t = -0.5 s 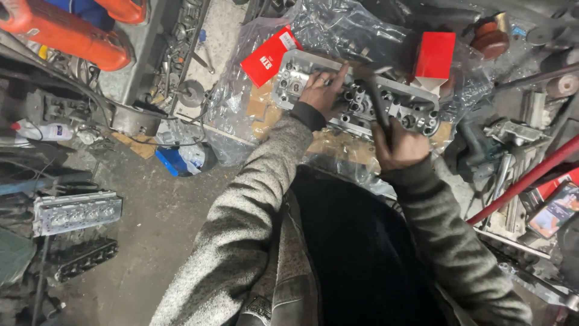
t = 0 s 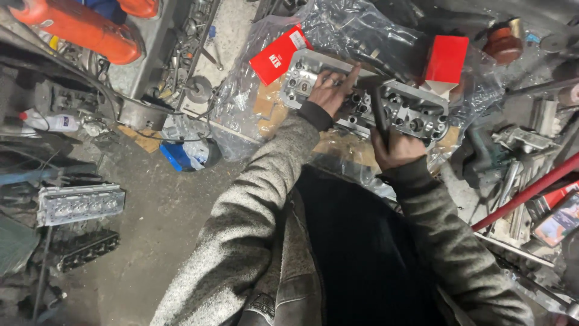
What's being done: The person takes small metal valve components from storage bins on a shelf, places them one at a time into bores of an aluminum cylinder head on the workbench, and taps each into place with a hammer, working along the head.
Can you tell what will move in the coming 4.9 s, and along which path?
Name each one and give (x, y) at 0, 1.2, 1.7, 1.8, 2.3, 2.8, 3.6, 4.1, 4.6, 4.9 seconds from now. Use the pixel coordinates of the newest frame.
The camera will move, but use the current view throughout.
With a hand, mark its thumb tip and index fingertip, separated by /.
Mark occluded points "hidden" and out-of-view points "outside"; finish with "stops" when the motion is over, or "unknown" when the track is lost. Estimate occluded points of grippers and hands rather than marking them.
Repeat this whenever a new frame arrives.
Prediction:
hammer with dark handle: (379, 110) (353, 123) (362, 109) (366, 113) (372, 111) (359, 114) (352, 113) (347, 114) (368, 95) (350, 119)
left hand: (342, 102)/(356, 63) (346, 109)/(355, 66) (344, 105)/(350, 65) (344, 108)/(352, 64) (345, 101)/(343, 59) (340, 104)/(340, 69) (344, 103)/(309, 65) (342, 98)/(310, 64) (342, 103)/(311, 69) (342, 107)/(313, 71)
right hand: (372, 134)/(384, 140) (351, 141)/(363, 138) (352, 138)/(363, 134) (354, 135)/(363, 140) (362, 133)/(367, 139) (354, 133)/(362, 141) (350, 139)/(349, 131) (344, 138)/(349, 136) (355, 127)/(357, 122) (348, 136)/(357, 137)

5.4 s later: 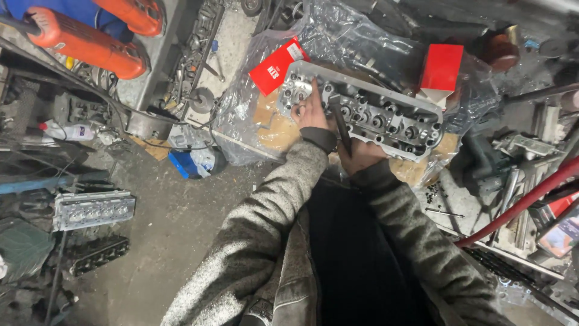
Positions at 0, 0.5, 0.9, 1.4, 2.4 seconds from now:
hammer with dark handle: (341, 124) (350, 116) (350, 120) (349, 122) (360, 107)
left hand: (339, 111)/(313, 78) (340, 111)/(315, 79) (339, 112)/(315, 78) (337, 108)/(315, 78) (327, 105)/(327, 92)
right hand: (339, 143)/(352, 138) (344, 139)/(356, 139) (345, 143)/(352, 143) (344, 143)/(347, 137) (353, 139)/(349, 131)

